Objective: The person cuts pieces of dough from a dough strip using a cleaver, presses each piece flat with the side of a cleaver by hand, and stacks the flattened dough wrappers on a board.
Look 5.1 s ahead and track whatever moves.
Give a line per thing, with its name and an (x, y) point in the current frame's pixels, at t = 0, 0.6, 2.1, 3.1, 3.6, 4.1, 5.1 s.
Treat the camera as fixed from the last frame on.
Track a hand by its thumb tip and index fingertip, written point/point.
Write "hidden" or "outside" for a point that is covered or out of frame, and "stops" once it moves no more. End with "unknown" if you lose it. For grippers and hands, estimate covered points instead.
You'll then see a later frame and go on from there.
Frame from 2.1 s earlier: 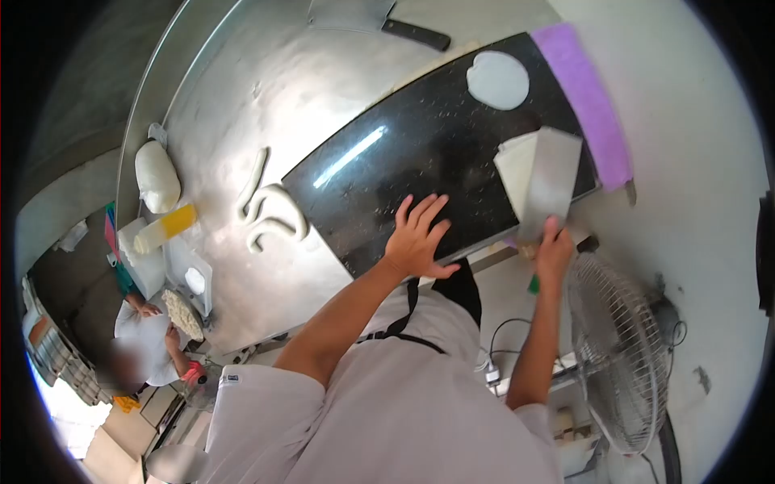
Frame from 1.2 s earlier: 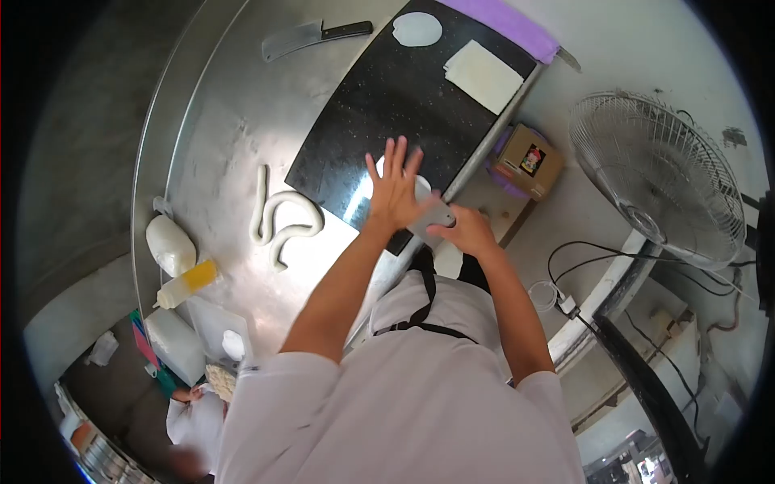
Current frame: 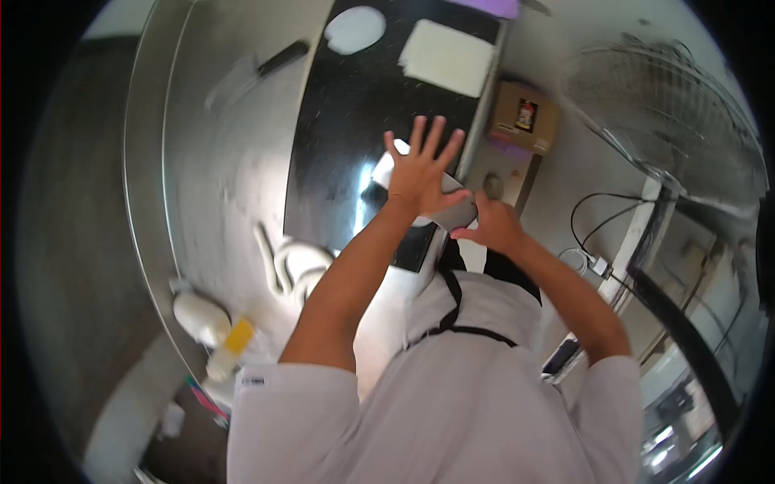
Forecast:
green-handled cleaver: (438, 198) (431, 157) (431, 156) (488, 238) (427, 239) (441, 207) (438, 154)
round dough wrapper: (419, 219) (419, 219) (419, 219) (404, 221) (408, 237) (334, 116) (343, 10)
left hand: (465, 195)/(465, 134) (449, 140)/(415, 82) (449, 162)/(453, 101) (410, 184)/(416, 188) (400, 213)/(411, 202) (332, 121)/(324, 107) (349, 34)/(337, 29)
right hand: (451, 237)/(470, 196) (462, 183)/(466, 143) (449, 201)/(469, 160) (505, 269)/(512, 246) (446, 266)/(455, 239) (484, 226)/(492, 213) (482, 154)/(485, 148)

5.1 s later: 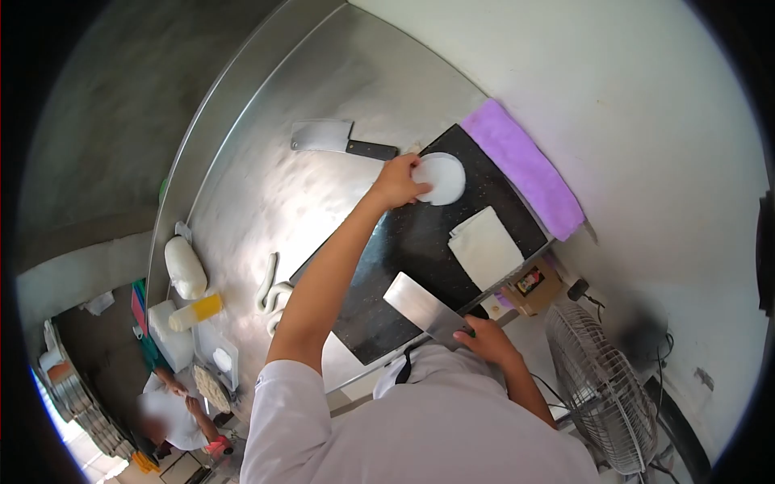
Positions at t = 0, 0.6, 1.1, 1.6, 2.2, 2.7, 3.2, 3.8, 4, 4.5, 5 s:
green-handled cleaver: (429, 311) (430, 307) (430, 311) (432, 300) (395, 309) (352, 327) (314, 336) (288, 356) (287, 358) (280, 350) (413, 360)
round dough wrapper: (438, 178) (441, 178) (444, 177) (325, 282) hidden hidden hidden hidden hidden hidden hidden
stack of round dough wrappers: (442, 181) (444, 179) (447, 178) (336, 271) (224, 359) stops
small dough piece / round wrapper: hidden hidden hidden hidden hidden hidden hidden hidden hidden (256, 361) (313, 371)
left hand: (432, 186)/(428, 170) (430, 173)/(419, 146) (430, 164)/(430, 152) (321, 287)/(311, 278) (221, 367)/(231, 377) (276, 338)/(262, 334) (282, 359)/(274, 357) (283, 362)/(276, 360) (284, 361)/(277, 358) (259, 355)/(256, 355) (321, 366)/(317, 364)
right hand: (455, 333)/(463, 325) (456, 331)/(463, 320) (452, 337)/(461, 326) (448, 332)/(453, 320) (410, 336)/(416, 333) (365, 356)/(368, 349) (331, 358)/(335, 355) (303, 374)/(305, 365) (301, 374)/(304, 366) (295, 369)/(297, 360) (402, 382)/(413, 375)

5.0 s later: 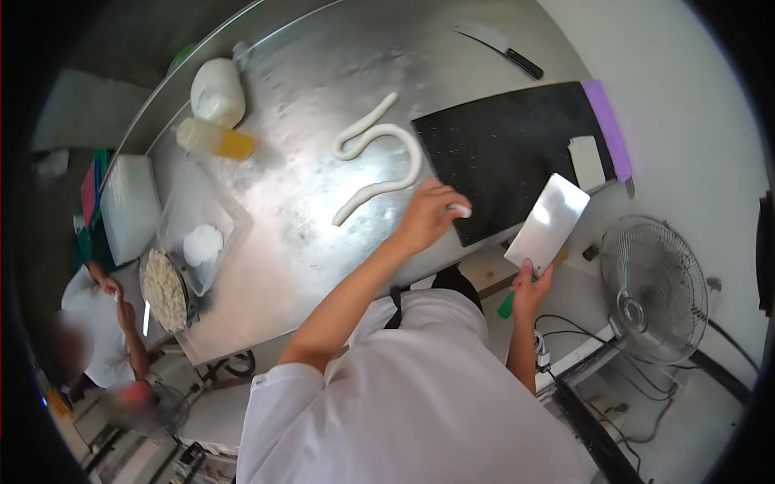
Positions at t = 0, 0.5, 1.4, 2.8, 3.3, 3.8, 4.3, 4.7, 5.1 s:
green-handled cleaver: (545, 229) (572, 269) (591, 171) (500, 223) (528, 187) (524, 190) (513, 198) (529, 190) (536, 186)
small dough piece / round wrapper: (460, 211) (518, 208) hidden hidden (540, 201) stops
left hand: (460, 213)/(464, 205) (502, 202)/(510, 178) (543, 222)/(538, 184) (529, 215)/(535, 168) (543, 204)/(564, 163) (532, 212)/(564, 180) (523, 218)/(556, 189) (538, 206)/(567, 173) (548, 202)/(577, 168)
right hand: (525, 258)/(532, 253) (559, 295)/(560, 292) (591, 181)/(586, 195) (497, 250)/(507, 238) (518, 222)/(539, 211) (504, 225)/(526, 222) (500, 230)/(520, 224) (522, 224)/(538, 216) (527, 224)/(550, 211)

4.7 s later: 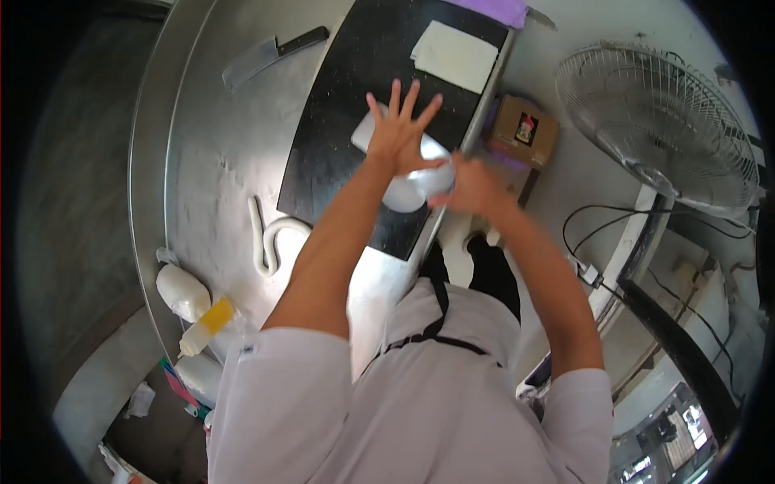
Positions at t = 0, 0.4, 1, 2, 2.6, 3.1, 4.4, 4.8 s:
green-handled cleaver: (414, 157) (418, 145) (425, 185) (437, 143) (421, 149) (430, 114) (449, 197) (448, 129)
small dough piece / round wrapper: (403, 194) (403, 194) (403, 194) (403, 194) (403, 194) (403, 194) (330, 164) (306, 167)
left hand: (442, 156)/(438, 93) (448, 142)/(441, 79) (452, 184)/(455, 124) (465, 143)/(451, 79) (444, 151)/(452, 95) (406, 178)/(442, 169) (317, 166)/(316, 156) (290, 174)/(286, 170)
right hand: (433, 201)/(452, 166) (442, 191)/(462, 146) (450, 217)/(466, 175) (474, 174)/(478, 129) (443, 188)/(462, 146) (446, 150)/(457, 128) (478, 233)/(488, 225) (490, 147)/(496, 140)

